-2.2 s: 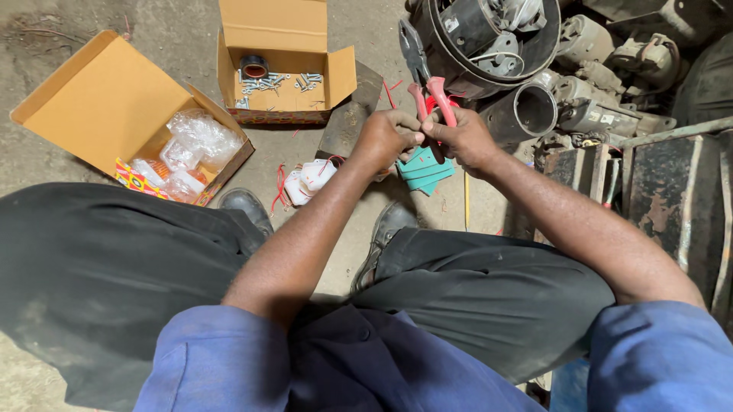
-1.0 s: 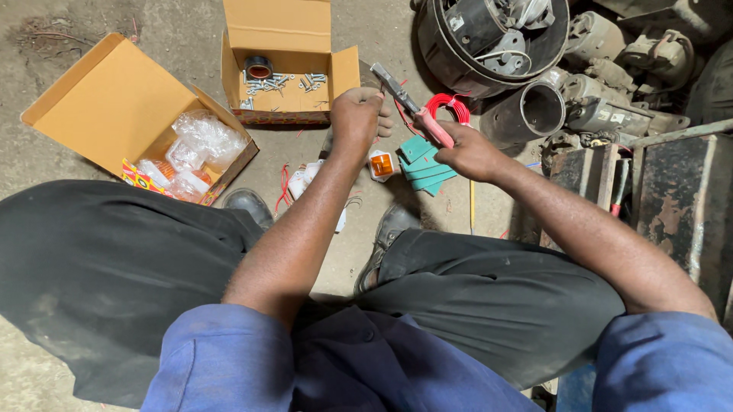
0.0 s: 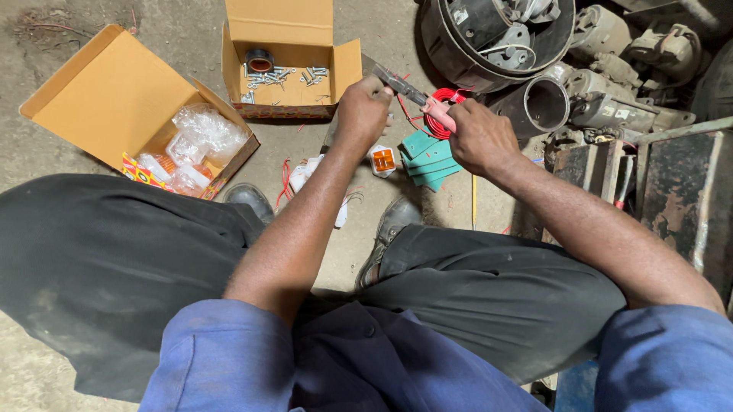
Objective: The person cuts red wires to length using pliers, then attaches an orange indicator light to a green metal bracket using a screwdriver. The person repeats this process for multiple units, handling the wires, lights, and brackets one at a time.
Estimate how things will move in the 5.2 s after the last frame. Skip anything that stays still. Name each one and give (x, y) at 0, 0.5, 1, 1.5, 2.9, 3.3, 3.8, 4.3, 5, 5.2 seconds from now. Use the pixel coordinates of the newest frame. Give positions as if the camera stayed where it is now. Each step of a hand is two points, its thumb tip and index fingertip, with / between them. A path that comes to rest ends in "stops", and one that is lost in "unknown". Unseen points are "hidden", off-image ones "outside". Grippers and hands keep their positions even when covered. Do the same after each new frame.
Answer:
pliers with pink-red handles: (421, 101) (421, 109) (468, 60) (469, 60) (461, 62) (449, 80) (427, 97) (422, 97) (409, 118) (416, 119)
orange indicator light with white base: hidden (397, 111) hidden hidden (417, 134) (404, 112) hidden hidden (385, 118) (391, 118)
left hand: (388, 86)/(388, 96) (380, 80)/(384, 92) (423, 105)/(430, 95) (424, 116)/(433, 110) (411, 129)/(411, 116) (401, 84)/(405, 88) (395, 75)/(403, 81) (396, 83)/(396, 87) (373, 81)/(376, 94) (364, 87)/(364, 102)
right hand: (456, 131)/(453, 119) (451, 149)/(441, 151) (447, 109)/(442, 100) (444, 106)/(443, 106) (447, 106)/(446, 113) (439, 125)/(440, 126) (436, 137)/(430, 116) (433, 137)/(432, 106) (439, 161)/(424, 158) (445, 154)/(434, 155)

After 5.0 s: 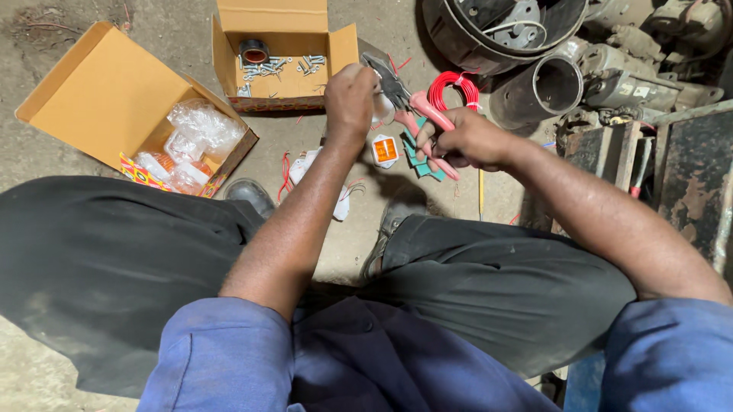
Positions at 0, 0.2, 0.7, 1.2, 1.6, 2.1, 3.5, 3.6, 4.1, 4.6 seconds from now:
pliers with pink-red handles: (410, 108) (417, 109) (459, 100) (441, 113) (461, 113) (434, 95) (446, 77) (439, 82) (417, 106) (419, 99)
orange indicator light with white base: (381, 111) (388, 111) (362, 203) stops
orange indicator light with white base: (385, 150) (385, 150) (385, 150) (390, 140) (404, 132) (417, 126) (395, 119) (391, 123) hidden hidden
left hand: (370, 71)/(374, 84) (361, 78)/(362, 93) (368, 185)/(358, 189) (388, 157)/(392, 138) (399, 150)/(388, 137) (401, 107)/(423, 107) (402, 99)/(406, 101) (397, 92)/(402, 90) (385, 82)/(388, 84) (391, 89)/(392, 93)
right hand: (442, 152)/(426, 149) (448, 145)/(436, 146) (455, 126)/(449, 127) (445, 147)/(438, 147) (451, 143)/(449, 138) (431, 130)/(437, 132) (442, 131)/(441, 122) (446, 136)/(434, 122) (436, 152)/(424, 131) (452, 131)/(448, 114)

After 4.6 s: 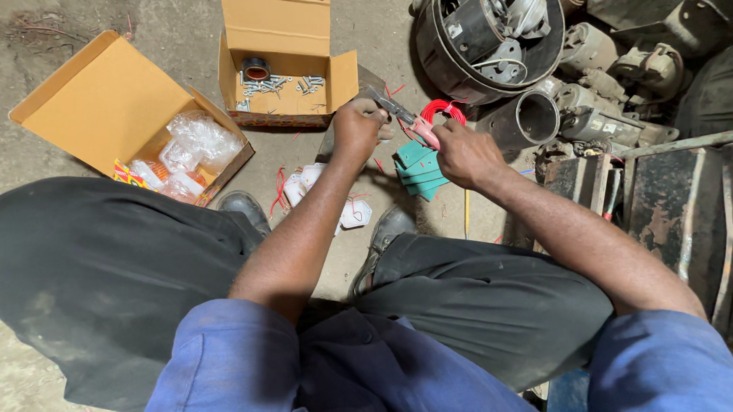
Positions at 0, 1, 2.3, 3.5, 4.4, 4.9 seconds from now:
pliers with pink-red handles: (412, 120) (445, 97) (439, 99) (411, 123) (404, 127) (405, 148)
orange indicator light with white base: hidden (418, 147) (410, 150) hidden (375, 124) (371, 142)
left hand: (386, 110)/(387, 113) (397, 113)/(398, 125) (410, 131)/(401, 123) (379, 103)/(381, 104) (371, 97)/(369, 110) (353, 121)/(355, 130)
right hand: (443, 151)/(439, 136) (447, 128)/(427, 111) (428, 144)/(422, 133) (424, 170)/(407, 137) (426, 170)/(416, 163) (434, 176)/(423, 177)

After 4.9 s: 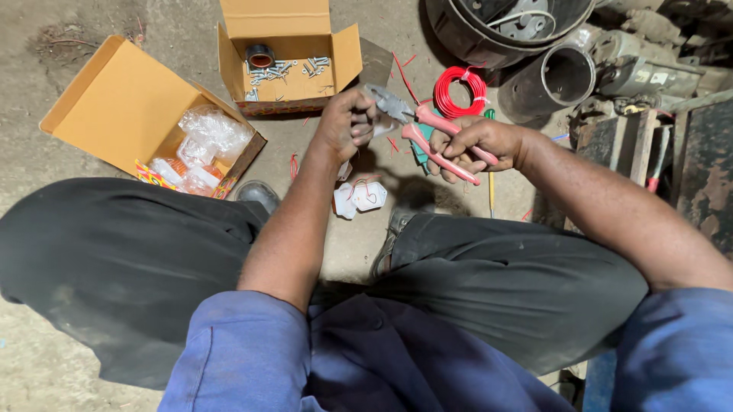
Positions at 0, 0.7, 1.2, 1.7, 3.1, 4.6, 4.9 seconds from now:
pliers with pink-red handles: (418, 124) (455, 162) (463, 149) (430, 182) (439, 182) stops
orange indicator light with white base: (383, 121) (372, 168) (372, 173) (374, 165) (374, 165) hidden (398, 153)
green metal bracket plate: hidden (430, 129) (430, 129) (430, 129) (442, 125) (464, 110) (466, 119)
orange indicator light with white base: (329, 163) (329, 163) (329, 163) (329, 163) (325, 156) (304, 154) (304, 154)
left hand: (363, 100)/(365, 109) (390, 186)/(383, 182) (386, 197)/(384, 193) (308, 110)/(308, 111) (314, 141)/(317, 133) (384, 161)/(384, 164) (400, 153)/(394, 151)
right hand: (451, 151)/(440, 153) (490, 180)/(476, 179) (496, 169)/(485, 165) (455, 205)/(451, 195) (438, 151)/(413, 135) (468, 116)/(458, 111) (469, 123)/(458, 118)

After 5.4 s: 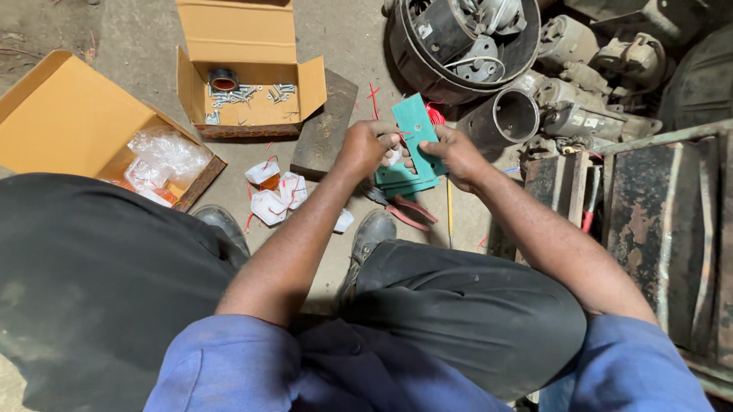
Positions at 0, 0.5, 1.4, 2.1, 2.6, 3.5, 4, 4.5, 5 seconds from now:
orange indicator light with white base: (391, 153) (405, 118) (406, 137) (374, 114) (375, 108) (399, 130) (409, 140) (420, 147) (424, 135)
green metal bracket plate: (419, 136) (438, 105) (431, 109) (420, 111) (418, 109) (406, 99) (423, 124) (435, 125) (442, 133)
left hand: (400, 137)/(403, 134) (417, 99)/(416, 95) (418, 112)/(414, 109) (415, 112)/(405, 117) (412, 113)/(413, 106) (402, 108)/(380, 74) (414, 131)/(411, 109) (418, 136)/(421, 108) (422, 158)/(409, 79)
right hand: (422, 144)/(411, 136) (442, 115)/(429, 104) (439, 122)/(432, 101) (425, 133)/(424, 88) (425, 135)/(425, 86) (419, 145)/(413, 94) (441, 118)/(435, 86) (453, 102)/(453, 96) (466, 84)/(465, 77)

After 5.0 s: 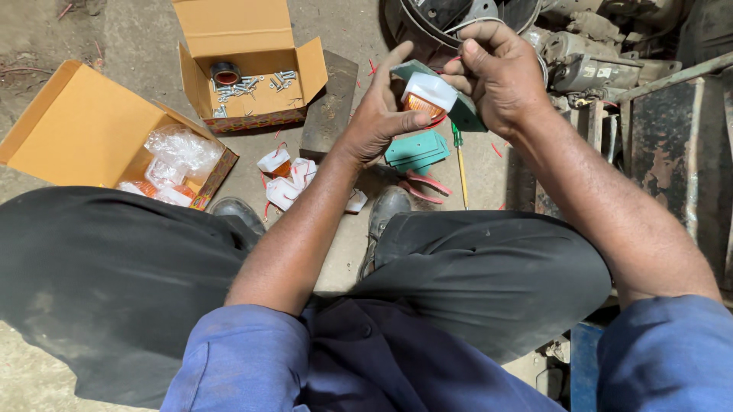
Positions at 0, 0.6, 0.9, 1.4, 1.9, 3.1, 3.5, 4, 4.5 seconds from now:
orange indicator light with white base: (428, 98) (384, 92) (382, 80) (375, 71) (416, 74) (431, 78) (430, 77) (407, 69) hidden
green metal bracket plate: (447, 95) (402, 108) (394, 102) (394, 97) (413, 101) (419, 99) (416, 98) (400, 91) hidden
left hand: (428, 121)/(408, 44) (370, 79)/(391, 51) (354, 62)/(382, 46) (375, 60)/(364, 44) (381, 49)/(398, 29) (442, 95)/(423, 45) (439, 96)/(420, 43) (412, 84)/(399, 46) unknown
right hand: (466, 42)/(465, 35) (456, 55)/(452, 40) (418, 96)/(414, 83) (438, 84)/(442, 58) (413, 111)/(430, 40) (424, 120)/(436, 37) (419, 120)/(437, 35) (430, 123)/(443, 24) (361, 92)/(350, 75)

